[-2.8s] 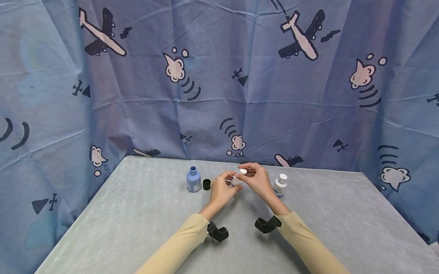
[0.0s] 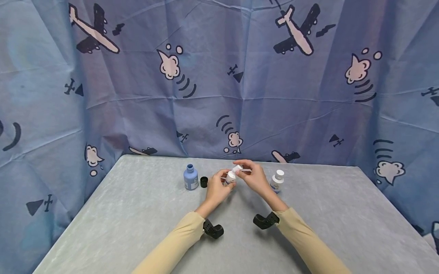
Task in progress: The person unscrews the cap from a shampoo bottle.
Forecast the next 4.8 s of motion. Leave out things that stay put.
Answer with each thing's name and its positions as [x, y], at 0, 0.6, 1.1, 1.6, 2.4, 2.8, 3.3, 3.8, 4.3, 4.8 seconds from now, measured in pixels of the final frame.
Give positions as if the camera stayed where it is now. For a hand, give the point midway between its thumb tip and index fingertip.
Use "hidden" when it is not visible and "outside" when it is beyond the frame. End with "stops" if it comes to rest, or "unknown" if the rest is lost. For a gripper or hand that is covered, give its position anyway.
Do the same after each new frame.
white screw cap: [237, 169] [240, 168] [244, 168] [244, 172] [244, 179] [243, 184] stops
left hand: [241, 176] [241, 175] [241, 175] [240, 175] [239, 177] [235, 177] [232, 177] [233, 178] [242, 179] [262, 183]
right hand: [242, 167] [244, 167] [248, 166] [250, 170] [249, 180] [249, 183] [250, 183] [256, 180] [271, 184] [288, 178]

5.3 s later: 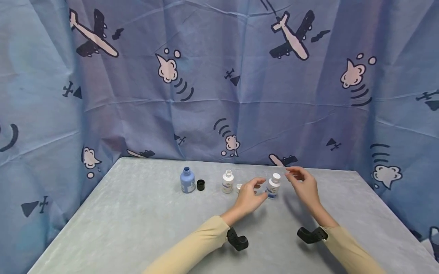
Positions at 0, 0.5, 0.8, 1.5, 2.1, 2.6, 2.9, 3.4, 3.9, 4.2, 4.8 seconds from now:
small white bottle with blue label: [273, 188] [273, 186] [273, 185] [273, 185] [270, 181] [270, 180] [270, 181] stops
right hand: [292, 170] [287, 167] [286, 168] [287, 170] [285, 169] [282, 170] [281, 171] [281, 171] [281, 172] stops

